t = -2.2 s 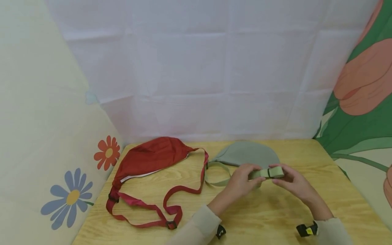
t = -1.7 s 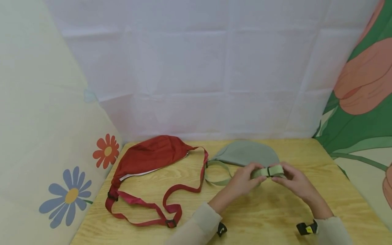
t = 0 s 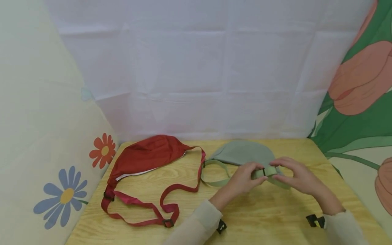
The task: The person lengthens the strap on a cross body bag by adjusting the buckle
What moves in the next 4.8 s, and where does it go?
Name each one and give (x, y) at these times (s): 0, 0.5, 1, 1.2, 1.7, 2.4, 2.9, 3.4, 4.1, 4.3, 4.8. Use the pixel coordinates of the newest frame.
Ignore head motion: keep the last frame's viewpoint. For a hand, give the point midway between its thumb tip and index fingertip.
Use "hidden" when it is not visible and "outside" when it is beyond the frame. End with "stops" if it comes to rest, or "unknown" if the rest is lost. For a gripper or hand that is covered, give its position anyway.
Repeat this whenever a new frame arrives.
left hand: (252, 171) (253, 174) (251, 173) (250, 172) (250, 172) (247, 175) (246, 174) (247, 175) (244, 175) (243, 175) (240, 175)
right hand: (257, 170) (257, 172) (265, 171) (264, 170) (253, 172) (262, 171) (264, 170) (249, 173) (257, 173) (260, 172) (268, 170)

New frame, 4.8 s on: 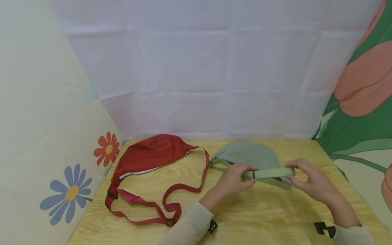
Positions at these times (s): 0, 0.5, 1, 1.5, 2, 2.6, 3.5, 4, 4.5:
right hand: (271, 171) (267, 172) (247, 174) (250, 174) (260, 174) (269, 175) (271, 174) (251, 175) (247, 176)

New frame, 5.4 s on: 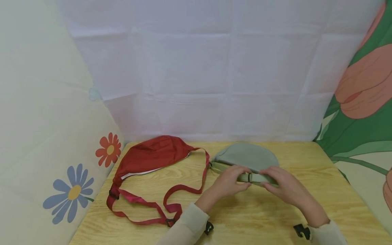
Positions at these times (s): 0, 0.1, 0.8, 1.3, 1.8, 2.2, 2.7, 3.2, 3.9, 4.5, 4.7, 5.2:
left hand: (238, 178) (238, 178) (239, 174) (237, 171) (238, 171) (238, 169) (238, 168) (237, 169) (229, 163) (226, 161) (226, 161) (229, 161)
right hand: (246, 178) (246, 178) (254, 172) (264, 168) (265, 170) (250, 177) (248, 179) (254, 179) (270, 181) (284, 182) (287, 183) (265, 189)

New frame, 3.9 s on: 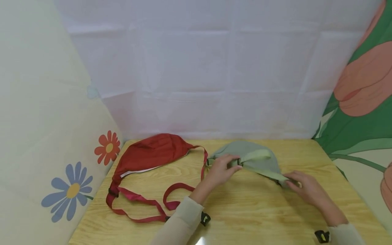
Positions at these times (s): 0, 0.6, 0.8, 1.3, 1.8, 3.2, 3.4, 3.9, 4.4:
left hand: (229, 161) (226, 159) (225, 159) (229, 159) (227, 157) (221, 160) (220, 161) (220, 163) (219, 165)
right hand: (269, 179) (283, 179) (286, 181) (264, 186) (230, 175) (269, 175) (273, 174) (280, 175) (285, 173)

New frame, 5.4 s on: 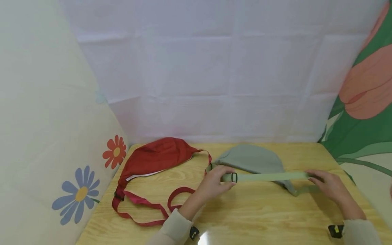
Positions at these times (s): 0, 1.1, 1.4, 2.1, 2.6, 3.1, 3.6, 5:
left hand: (222, 176) (217, 200) (216, 203) (214, 207) (213, 191) (212, 167) (215, 159) unknown
right hand: (292, 174) (275, 200) (272, 205) (261, 204) (240, 196) (221, 202) (210, 205) (214, 197)

